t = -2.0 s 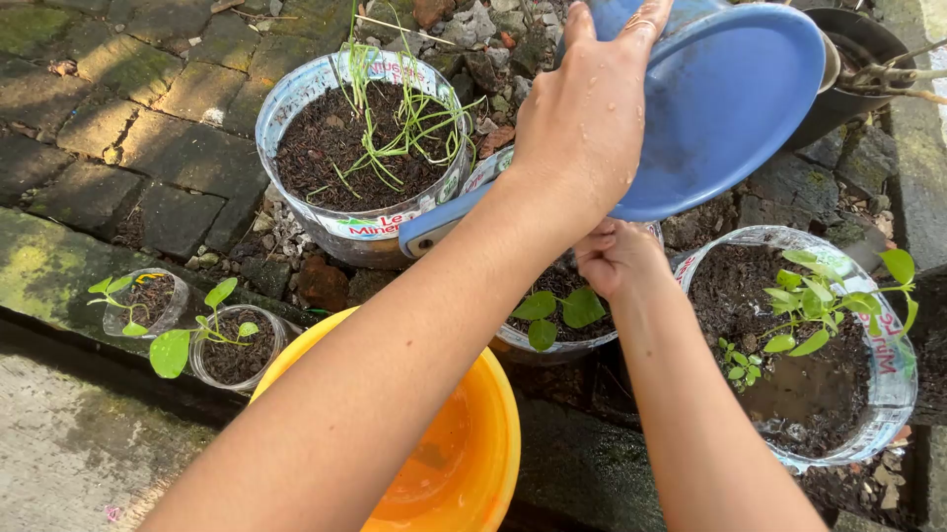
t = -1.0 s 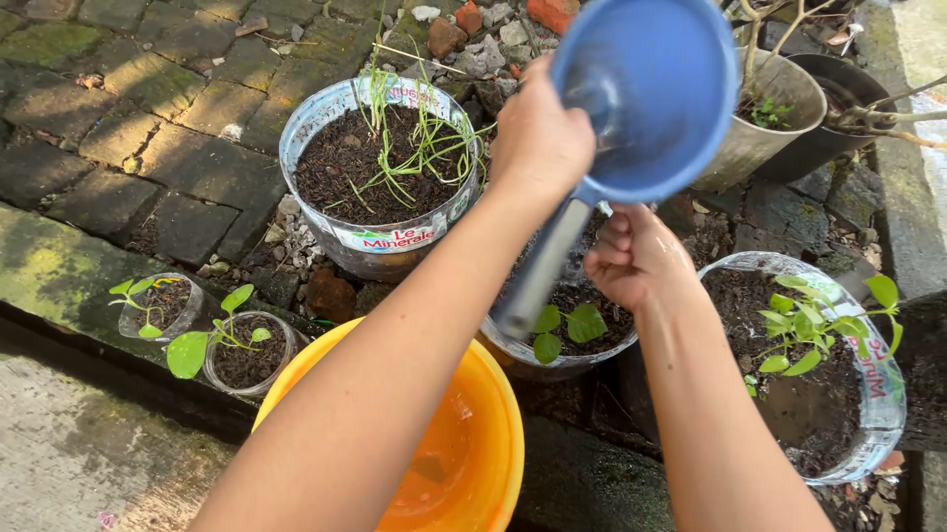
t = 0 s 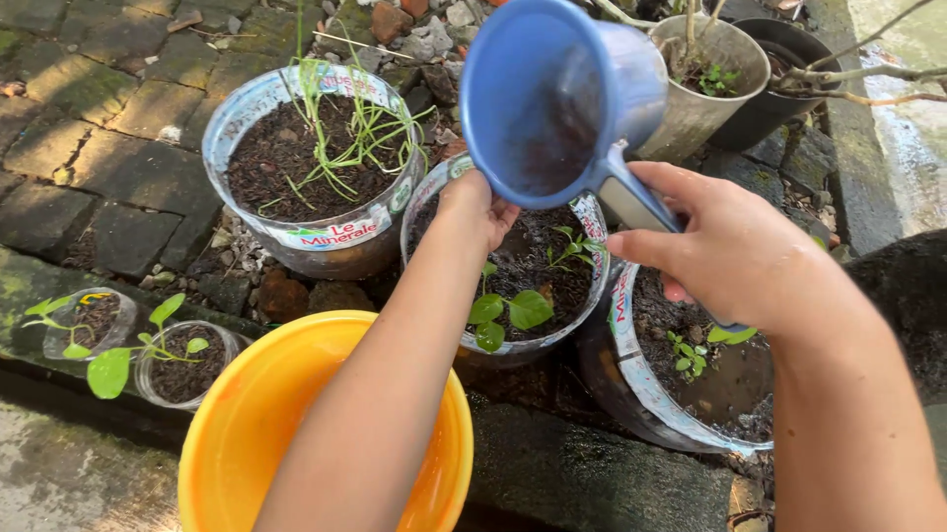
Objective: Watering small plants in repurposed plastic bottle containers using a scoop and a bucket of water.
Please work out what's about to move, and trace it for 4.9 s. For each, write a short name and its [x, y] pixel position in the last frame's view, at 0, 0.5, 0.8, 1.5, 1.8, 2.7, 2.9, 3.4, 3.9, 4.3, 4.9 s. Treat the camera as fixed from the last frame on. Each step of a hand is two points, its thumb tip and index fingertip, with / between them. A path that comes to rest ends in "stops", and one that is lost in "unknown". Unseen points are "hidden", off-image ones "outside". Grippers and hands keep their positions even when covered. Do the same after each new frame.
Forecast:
blue plastic water scoop: [565, 111] [542, 131] [520, 152] [526, 173] [581, 195] [670, 191] [633, 169] [473, 103] [407, 97] [414, 53] outside
left hand: [490, 165]/[505, 164] [469, 173]/[488, 169] [471, 201]/[482, 195] [461, 201]/[472, 191] [457, 219]/[460, 190] [236, 322]/[228, 274] [204, 333]/[192, 282] [165, 342]/[144, 303] [138, 304]/[132, 268] [173, 263]/[182, 233] [191, 249]/[203, 222]
right hand: [602, 246]/[617, 190] [626, 275]/[623, 190] [626, 293]/[622, 204] [653, 320]/[650, 224] [711, 337]/[703, 248] [770, 309]/[773, 237] [736, 277]/[733, 223] [557, 231]/[567, 169] [461, 198]/[473, 133] [458, 149]/[469, 87] [362, 89]/[364, 35]

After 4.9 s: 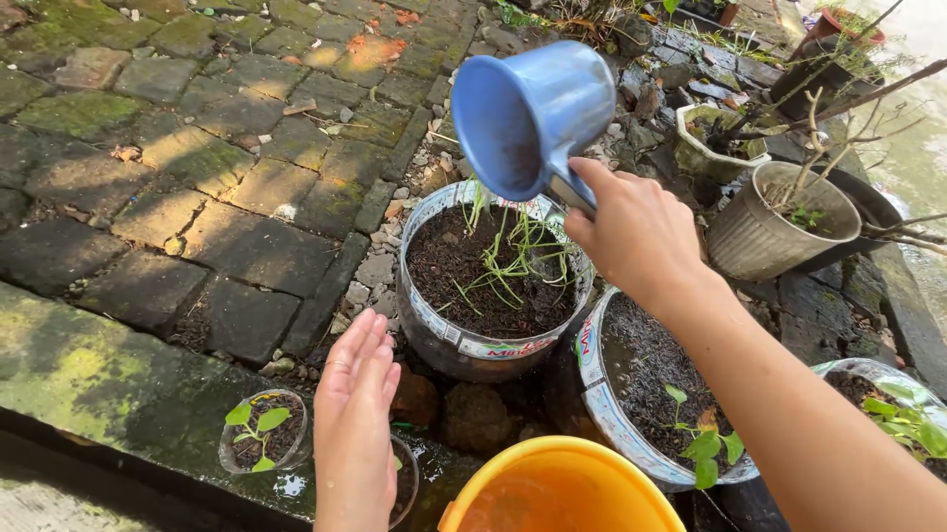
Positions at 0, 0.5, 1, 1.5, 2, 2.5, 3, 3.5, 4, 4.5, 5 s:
blue plastic water scoop: [533, 126] [508, 150] [384, 232] [252, 282] [58, 336] [72, 328] [108, 317] [121, 318] [127, 319] [211, 265] [446, 322]
left hand: [378, 350]/[372, 315] [361, 346]/[357, 318] [391, 341]/[428, 324] [308, 357]/[323, 342] [144, 386]/[161, 362] [155, 376]/[179, 360] [191, 372]/[208, 360] [203, 369]/[219, 362] [209, 365]/[225, 361] [265, 372]/[266, 361] [401, 490]/[403, 442]
right hand: [572, 216]/[575, 167] [588, 265]/[576, 199] [449, 365]/[449, 328] [434, 381]/[418, 363] [456, 243]/[451, 229] [469, 255]/[448, 250] [493, 243]/[478, 220] [484, 246]/[476, 225] [491, 242]/[486, 248] [528, 277]/[538, 249] [618, 292]/[606, 276]

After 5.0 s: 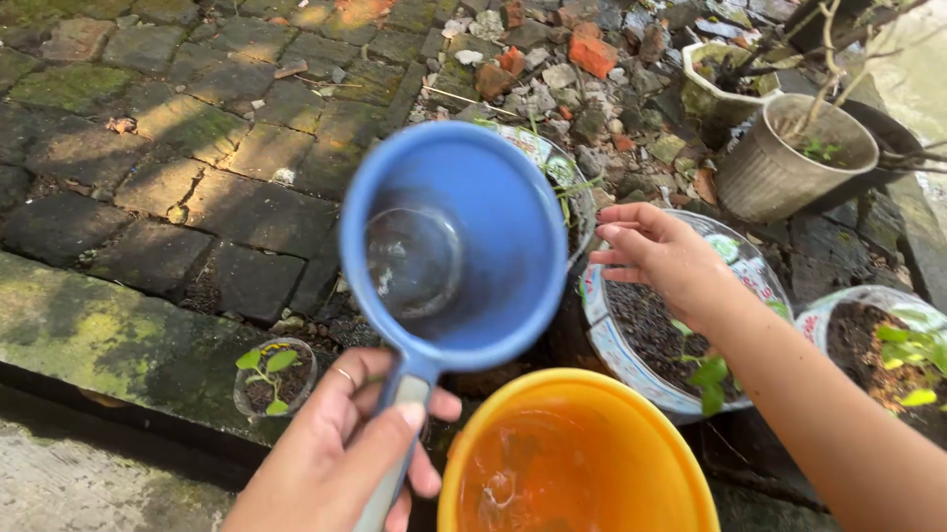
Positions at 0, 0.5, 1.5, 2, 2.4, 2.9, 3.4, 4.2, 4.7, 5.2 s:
blue plastic water scoop: [444, 259] [526, 409] [509, 467] [551, 494] [531, 379] [393, 126] [418, 119] [418, 173] [433, 192] [433, 203]
left hand: [407, 408]/[409, 371] outside/[467, 510] outside outside outside/[484, 531] [411, 212]/[406, 251] [466, 198]/[450, 220] [450, 257]/[436, 288] [459, 303]/[403, 227] [595, 422]/[611, 344]
right hand: [612, 230]/[602, 219] [644, 305]/[624, 287] [675, 388]/[651, 362] [713, 367]/[683, 345] [706, 254]/[679, 238] [488, 158]/[475, 158] [481, 161]/[468, 160] [476, 191]/[462, 203] [490, 212]/[476, 217] [494, 218]/[481, 221]

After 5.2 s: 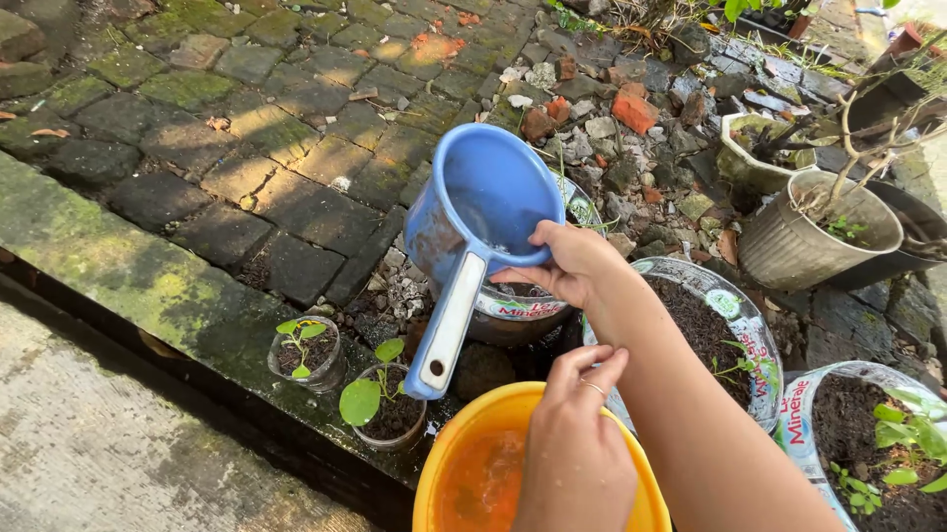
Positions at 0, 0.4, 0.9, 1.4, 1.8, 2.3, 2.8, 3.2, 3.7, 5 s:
blue plastic water scoop: [481, 214] [489, 211] [528, 197] [587, 182] [603, 190] [589, 185] [623, 200] [616, 225] [724, 217] [719, 250]
left hand: [598, 419]/[622, 354] [596, 407]/[616, 371] [447, 300]/[464, 296] [505, 209]/[518, 204] [517, 219]/[529, 224] [544, 218]/[556, 188] [534, 181]/[548, 207] [517, 222]/[534, 224] [485, 177]/[499, 205] [382, 313]/[370, 292]
right hand: [533, 235]/[521, 236] [537, 233]/[522, 246] [580, 208]/[572, 194] [637, 137]/[629, 98] [660, 166]/[651, 143] [656, 167]/[663, 160] [672, 300]/[666, 301] [653, 335]/[643, 306] [770, 318]/[756, 309] [778, 351]/[767, 346]

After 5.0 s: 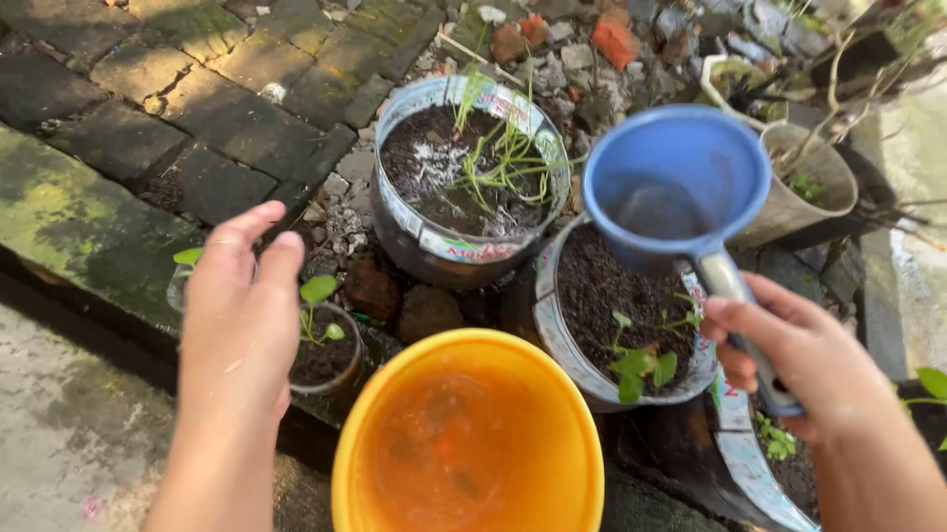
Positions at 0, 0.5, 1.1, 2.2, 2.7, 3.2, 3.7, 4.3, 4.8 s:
blue plastic water scoop: [676, 199] [659, 171] [615, 99] [521, 27] [472, 11] [444, 30] [422, 68] [519, 92] [691, 148]
left hand: [290, 236]/[279, 211] [136, 208]/[132, 178] [85, 207]/[80, 172] [35, 207]/[30, 179] [57, 205]/[58, 177] [58, 201]/[60, 173] [69, 195]/[69, 167] [79, 200]/[80, 169] [107, 199]/[108, 171]
right hand: [718, 307]/[708, 302] [693, 273]/[693, 282] [637, 165]/[640, 175] [531, 99]/[535, 100] [495, 90]/[502, 85] [485, 121]/[491, 107] [502, 161]/[503, 166] [590, 193]/[580, 172] [742, 256]/[730, 243]

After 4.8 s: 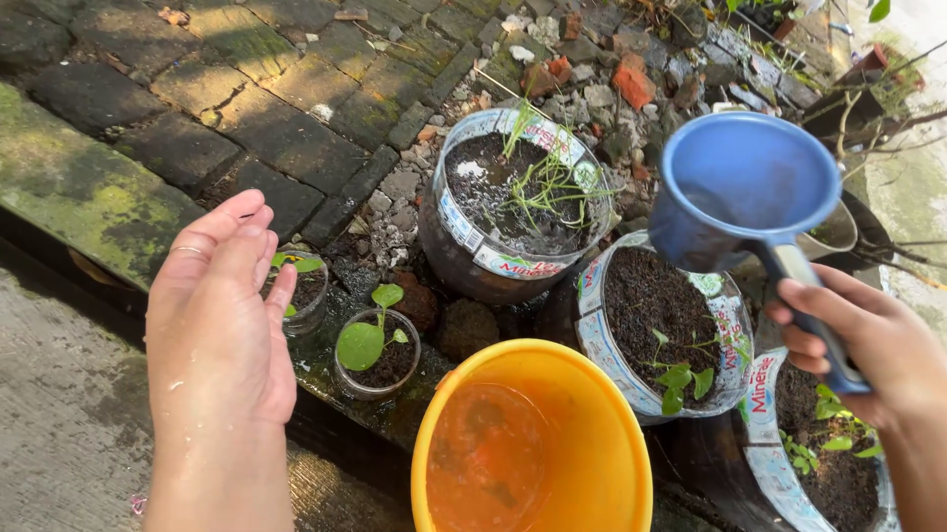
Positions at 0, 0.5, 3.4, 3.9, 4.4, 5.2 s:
blue plastic water scoop: [740, 192] [835, 279] hidden hidden [822, 303] [822, 300]
left hand: [256, 222]/[251, 196] [367, 241]/[365, 225] [529, 211]/[542, 210] [524, 212]/[533, 216] [518, 205]/[535, 200] [554, 189]/[546, 184]
right hand: [790, 292]/[775, 279] [867, 395]/[863, 414] unknown

